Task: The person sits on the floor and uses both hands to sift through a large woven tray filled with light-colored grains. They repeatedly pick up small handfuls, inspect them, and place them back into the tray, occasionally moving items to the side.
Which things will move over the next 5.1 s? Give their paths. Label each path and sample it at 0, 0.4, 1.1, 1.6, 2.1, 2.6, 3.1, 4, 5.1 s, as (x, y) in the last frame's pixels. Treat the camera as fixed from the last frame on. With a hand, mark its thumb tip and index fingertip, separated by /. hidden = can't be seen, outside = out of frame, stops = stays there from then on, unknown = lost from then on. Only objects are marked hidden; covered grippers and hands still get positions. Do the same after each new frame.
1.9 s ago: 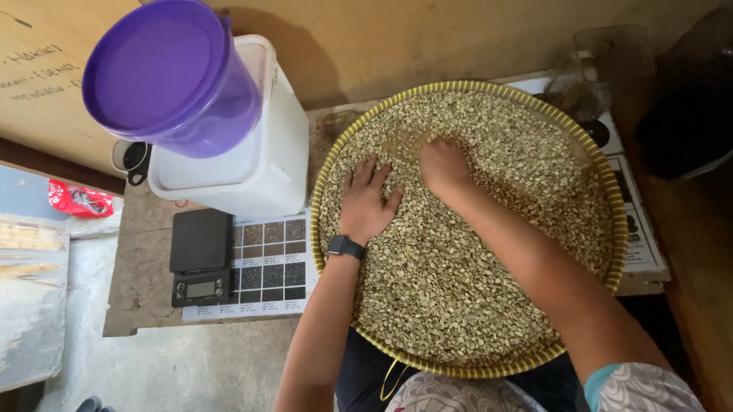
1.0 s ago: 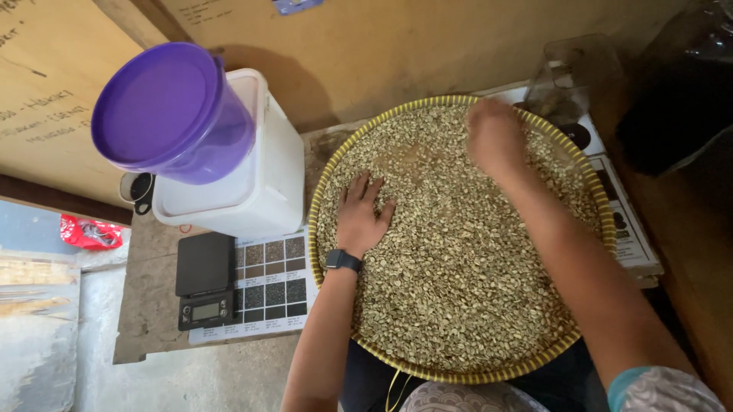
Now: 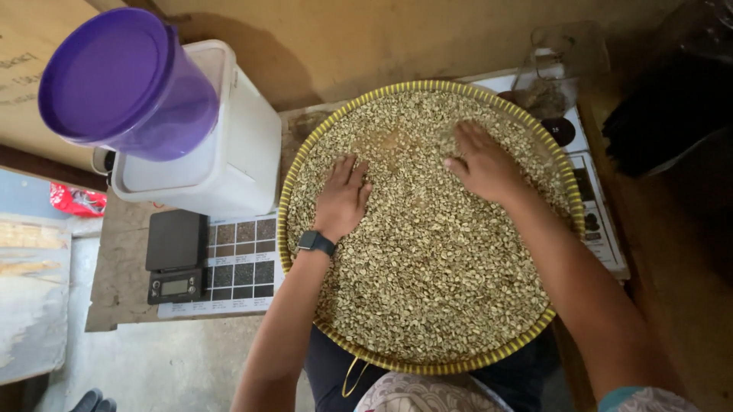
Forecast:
pale green coffee beans: (429, 227) (418, 238) (412, 239) (411, 234) (411, 235) (409, 237) (409, 237) (395, 238) (407, 240)
left hand: (369, 182)/(365, 161) (374, 175)/(354, 149) (484, 267)/(477, 209) (399, 255)/(396, 238) (350, 191)/(355, 185) (351, 190)/(351, 187) (358, 191)/(360, 189) (527, 62)/(525, 58) (355, 211)/(338, 190)
right hand: (444, 162)/(454, 129) (393, 221)/(373, 199) (443, 159)/(438, 135) (436, 163)/(430, 146) (438, 167)/(436, 152) (439, 170)/(436, 153) (442, 168)/(437, 152) (437, 169)/(444, 172) (431, 172)/(436, 145)

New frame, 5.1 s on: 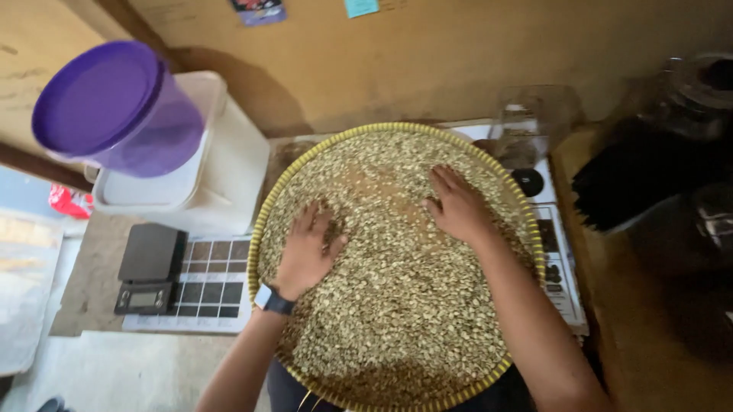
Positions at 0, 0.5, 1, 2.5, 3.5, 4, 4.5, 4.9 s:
pale green coffee beans: (396, 265) (401, 262) (400, 259) (398, 249) stops
left hand: (347, 232)/(333, 210) (408, 305)/(378, 248) (418, 316)/(429, 269) (349, 245)/(344, 248) (344, 242)/(344, 241) (341, 238)/(342, 236) (346, 239)/(348, 236) (345, 239)/(349, 235)
right hand: (424, 202)/(432, 176) (406, 215)/(411, 186) (408, 210)/(408, 188) (408, 208)/(407, 186) (357, 255)/(361, 252) (356, 249)/(361, 247) stops

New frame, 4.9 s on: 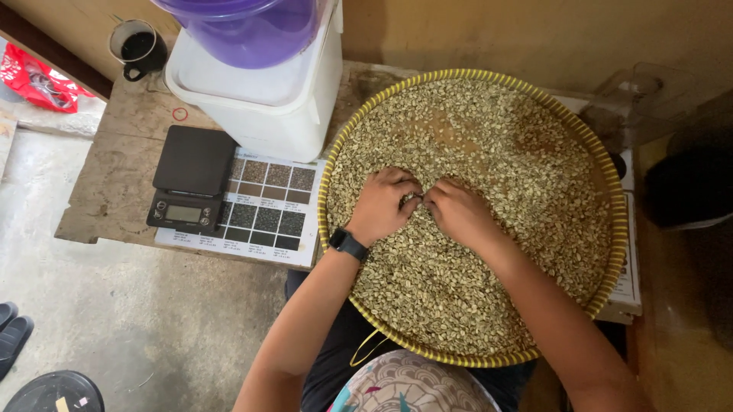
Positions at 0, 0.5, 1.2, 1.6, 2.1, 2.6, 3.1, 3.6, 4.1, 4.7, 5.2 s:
right hand: (431, 207)/(431, 206) (428, 200)/(430, 198) (439, 197)/(437, 190) (625, 113)/(630, 110) (650, 103)/(647, 100) (454, 238)/(443, 238) (446, 258)/(439, 249) (458, 246)/(456, 246) (636, 115)/(636, 109) (511, 145)/(512, 135) (432, 189)/(431, 179)

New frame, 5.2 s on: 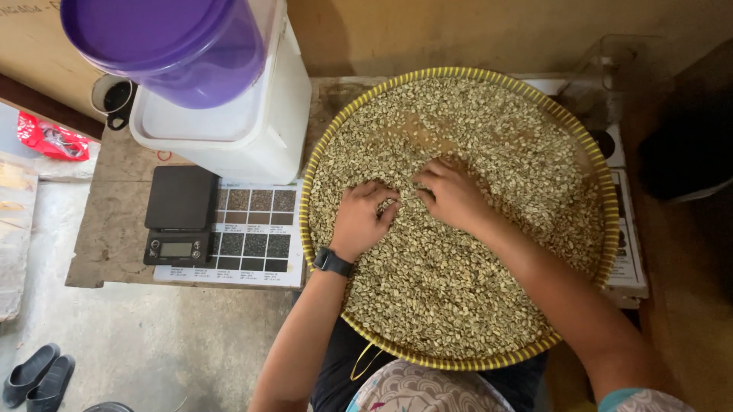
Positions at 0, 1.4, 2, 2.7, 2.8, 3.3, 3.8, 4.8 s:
pale green coffee beans: (459, 217) (456, 224) (435, 210) (428, 209) (427, 210) (424, 208) (419, 206) (414, 209)
left hand: (399, 201)/(401, 197) (428, 210)/(404, 173) (372, 227)/(359, 195) (455, 245)/(439, 169) (464, 212)/(429, 156) (373, 192)/(379, 162) (426, 223)/(422, 217) (442, 251)/(443, 247)
right hand: (417, 192)/(416, 182) (481, 151)/(485, 141) (461, 151)/(461, 140) (454, 152)/(453, 144) (452, 151)/(452, 139) (434, 175)/(438, 141) (437, 160)/(440, 143) (442, 159)/(439, 147)

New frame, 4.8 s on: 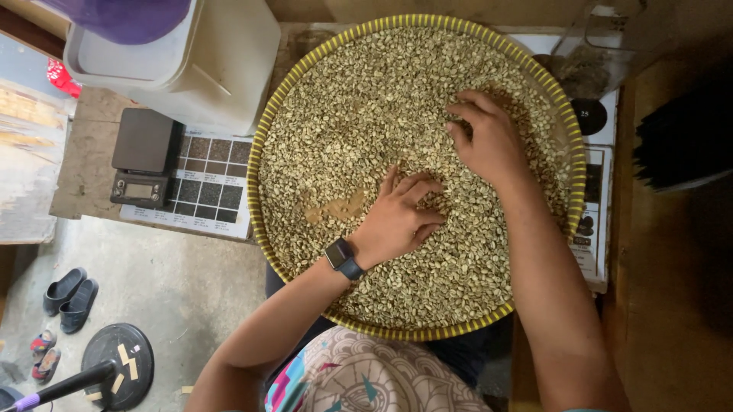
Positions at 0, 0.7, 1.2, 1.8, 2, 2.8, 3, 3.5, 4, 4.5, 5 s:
pale green coffee beans: (416, 176) (417, 182) (417, 182) (410, 175) (407, 180) (401, 218) (398, 217) (410, 202) (415, 202) (416, 203) (413, 210)
left hand: (439, 223)/(441, 219) (466, 168)/(465, 169) (628, 4)/(631, 1) (440, 103)/(428, 78) (416, 136)/(393, 84) (368, 155)/(350, 114) (370, 160)/(353, 115) (410, 209)/(410, 149) (406, 184)/(410, 161) (372, 145)/(356, 113) (367, 149)/(358, 120)
right hand: (449, 122)/(448, 108) (454, 125)/(451, 106) (454, 119)/(455, 110) (466, 109)/(465, 89) (448, 122)/(465, 80) (350, 253)/(354, 202) (343, 280)/(337, 240) (470, 173)/(489, 144) (443, 196)/(457, 159) (368, 231)/(371, 181) (373, 161)/(373, 124)

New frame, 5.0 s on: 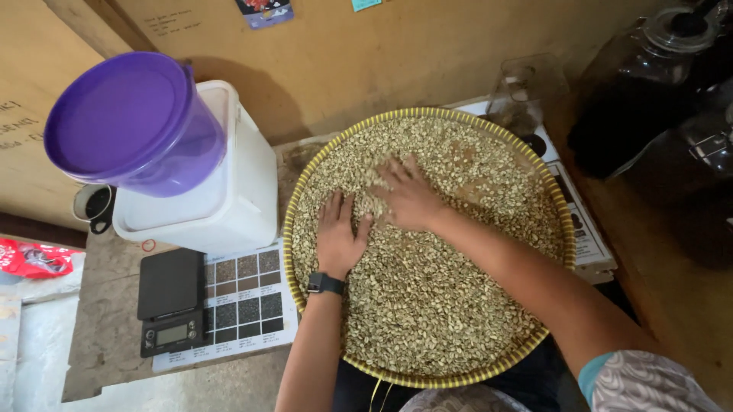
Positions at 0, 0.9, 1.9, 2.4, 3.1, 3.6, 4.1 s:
pale green coffee beans: (428, 247) (434, 249) (418, 254) (417, 250) (422, 240) (414, 240) (421, 245)
left hand: (369, 212)/(352, 192) (407, 231)/(402, 208) (420, 181)/(400, 150) (460, 208)/(466, 195) (466, 315)/(451, 262) (426, 241)/(412, 209) (379, 209)/(377, 188)
right hand: (379, 218)/(368, 190) (448, 281)/(441, 241) (437, 276)/(431, 245) (438, 270)/(437, 254) (451, 259)/(445, 247) (442, 247)/(445, 226) (429, 245)/(449, 202)

